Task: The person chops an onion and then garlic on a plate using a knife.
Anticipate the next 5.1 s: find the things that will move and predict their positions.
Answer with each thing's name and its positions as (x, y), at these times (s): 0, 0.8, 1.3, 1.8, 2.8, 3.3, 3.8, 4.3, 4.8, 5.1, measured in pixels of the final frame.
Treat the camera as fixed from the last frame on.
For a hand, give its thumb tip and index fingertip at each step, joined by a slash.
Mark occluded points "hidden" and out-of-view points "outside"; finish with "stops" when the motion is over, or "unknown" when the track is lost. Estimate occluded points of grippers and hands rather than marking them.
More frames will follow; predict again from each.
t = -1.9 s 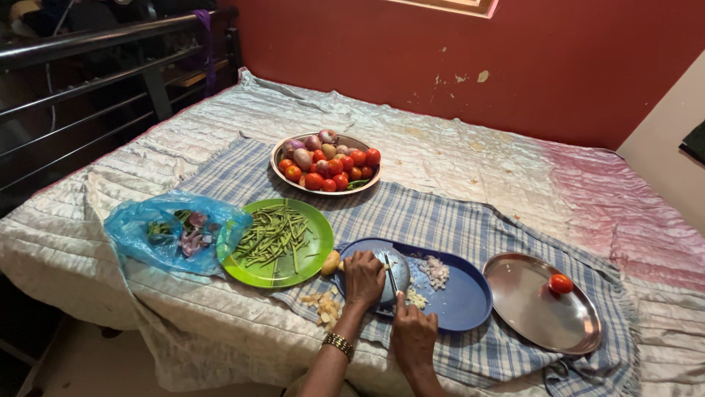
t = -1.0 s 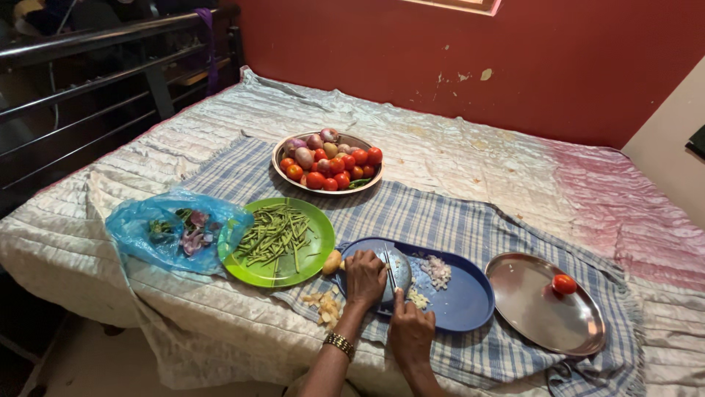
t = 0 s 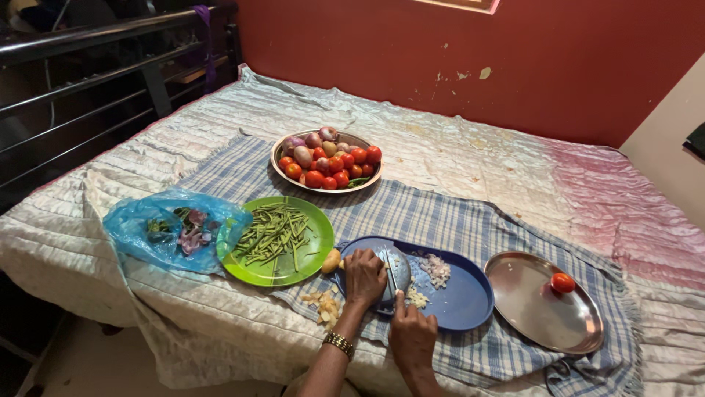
kitchen knife with a dark handle: (392, 278) (396, 282) (387, 269) (396, 286) (390, 284) (391, 281) (392, 279) (405, 285) (407, 285) (409, 278)
left hand: (384, 268)/(381, 268) (384, 268)/(381, 269) (384, 269)/(380, 269) (384, 267)/(381, 267) (384, 267)/(379, 267) (383, 267)/(379, 267) (382, 268)/(379, 267) (385, 268)/(383, 263) (391, 271)/(390, 265) (396, 271)/(396, 262)
right hand: (405, 316)/(402, 291) (402, 321)/(406, 297) (397, 309)/(397, 282) (405, 330)/(405, 300) (400, 322)/(398, 296) (399, 320)/(399, 294) (398, 317)/(401, 294) (407, 324)/(416, 305) (411, 321)/(418, 302) (412, 318)/(420, 298)

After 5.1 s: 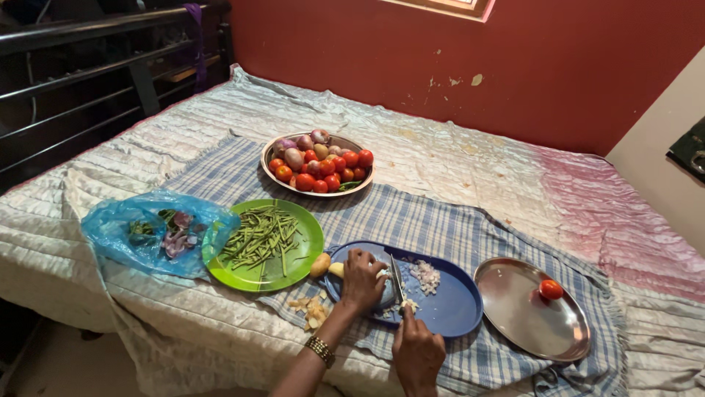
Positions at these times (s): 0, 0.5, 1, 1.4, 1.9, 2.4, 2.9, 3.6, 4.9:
kitchen knife with a dark handle: (399, 285) (397, 284) (393, 283) (393, 292) (392, 279) (389, 283) (420, 293) stops
left hand: (386, 278)/(385, 268) (386, 277)/(384, 273) (386, 280)/(384, 271) (387, 277)/(381, 271) (386, 276)/(381, 270) (386, 275)/(380, 269) (382, 268)/(384, 254) (377, 295)/(397, 275) (385, 294)/(406, 283)
right hand: (402, 325)/(409, 305) (399, 324)/(407, 302) (393, 323)/(399, 303) (394, 336)/(401, 311) (392, 318)/(400, 298) (391, 327)/(397, 301) (422, 337)/(432, 315) (426, 330)/(434, 311) (424, 331)/(433, 312)

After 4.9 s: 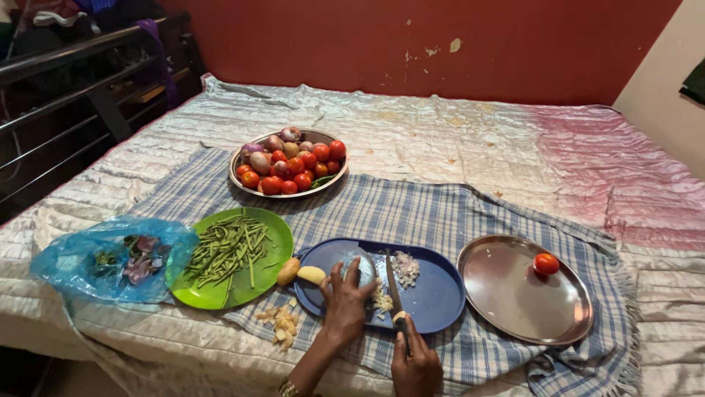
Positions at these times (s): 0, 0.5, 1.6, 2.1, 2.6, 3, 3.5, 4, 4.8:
kitchen knife with a dark handle: (394, 289) (394, 288) (393, 289) (392, 289) (380, 292) (353, 289) (367, 289) (358, 296) (355, 294)
peeled garlic clove: hidden hidden hidden (347, 275) (346, 278) (337, 287) (341, 281) (344, 277) hidden
left hand: (354, 299)/(377, 285) (340, 276)/(349, 260) (371, 293)/(355, 290) (343, 275)/(346, 263) (347, 284)/(341, 271) (349, 291)/(339, 282) (341, 283)/(336, 275) (340, 274)/(337, 267) (346, 276)/(346, 276)
right hand: (400, 335)/(408, 313) (401, 335)/(408, 312) (399, 336)/(407, 313) (400, 336)/(407, 313) (388, 340)/(393, 316) (361, 331)/(367, 308) (374, 336)/(381, 313) (366, 339)/(373, 316) (361, 335)/(370, 313)

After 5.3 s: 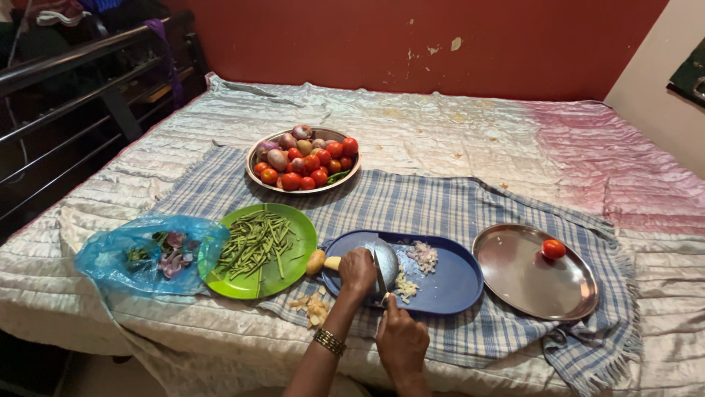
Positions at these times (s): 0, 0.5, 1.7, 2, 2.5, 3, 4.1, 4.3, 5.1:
kitchen knife with a dark handle: (381, 277) (405, 274) (396, 278) (403, 279) (385, 277) (385, 275) (380, 274) (380, 279) (380, 295)
left hand: (370, 260)/(369, 261) (371, 274)/(377, 266) (377, 265)/(368, 259) (310, 293)/(287, 277) (364, 275)/(364, 262) (374, 260)/(373, 260) (366, 260)/(369, 260) stops
right hand: (385, 315)/(391, 293) (412, 313)/(417, 294) (404, 318)/(409, 297) (411, 317)/(417, 297) (393, 314)/(399, 295) (393, 312)/(398, 291) (387, 310)/(390, 290) (393, 317)/(392, 297) (393, 340)/(391, 311)

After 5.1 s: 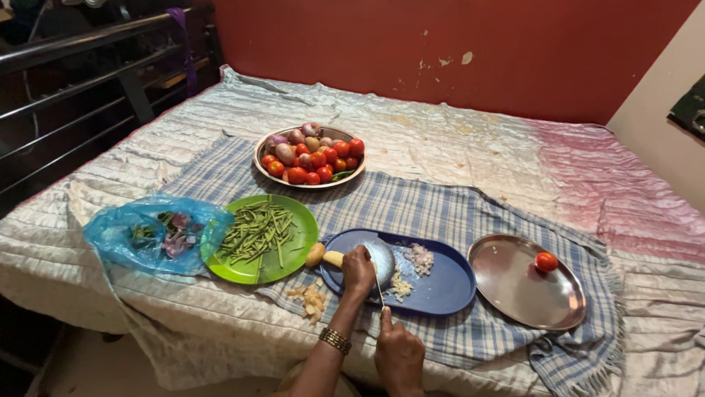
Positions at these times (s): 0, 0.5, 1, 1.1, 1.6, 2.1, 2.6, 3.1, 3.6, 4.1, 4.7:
kitchen knife with a dark handle: (379, 289) (424, 288) (413, 284) (404, 280) (388, 277) (389, 272) (382, 271) (379, 269) stops
left hand: (368, 258)/(367, 257) (381, 267)/(368, 261) (373, 258)/(375, 258) stops
right hand: (389, 333)/(389, 305) (429, 328)/(436, 309) (420, 324)/(426, 304) (412, 323)/(418, 302) (394, 313)/(400, 293) (394, 312)/(400, 291) (385, 309)/(391, 288) (386, 311)/(386, 286) (388, 315)/(386, 288) (389, 312)/(388, 286) (383, 308)/(385, 282)

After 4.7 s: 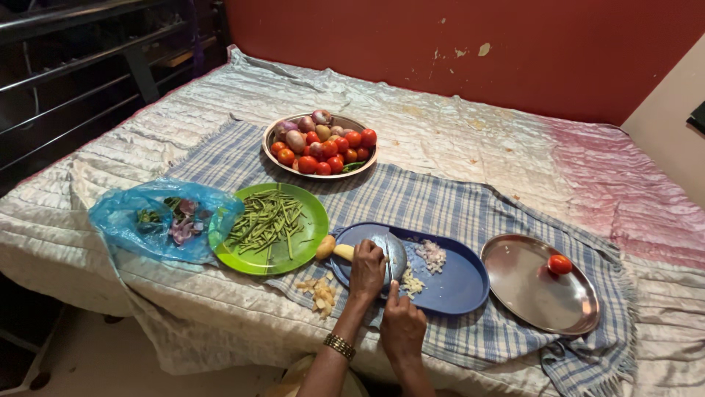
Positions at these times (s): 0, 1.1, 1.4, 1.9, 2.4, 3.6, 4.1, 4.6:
kitchen knife with a dark handle: (390, 265) (390, 263) (390, 267) (389, 281) (394, 279) (392, 280) (385, 268) (387, 278)
right hand: (396, 307)/(398, 281) (395, 307)/(398, 279) (396, 311)/(397, 284) (397, 328)/(397, 299) (405, 322)/(403, 296) (403, 325)/(401, 297) (392, 311)/(396, 285) (398, 322)/(395, 293)

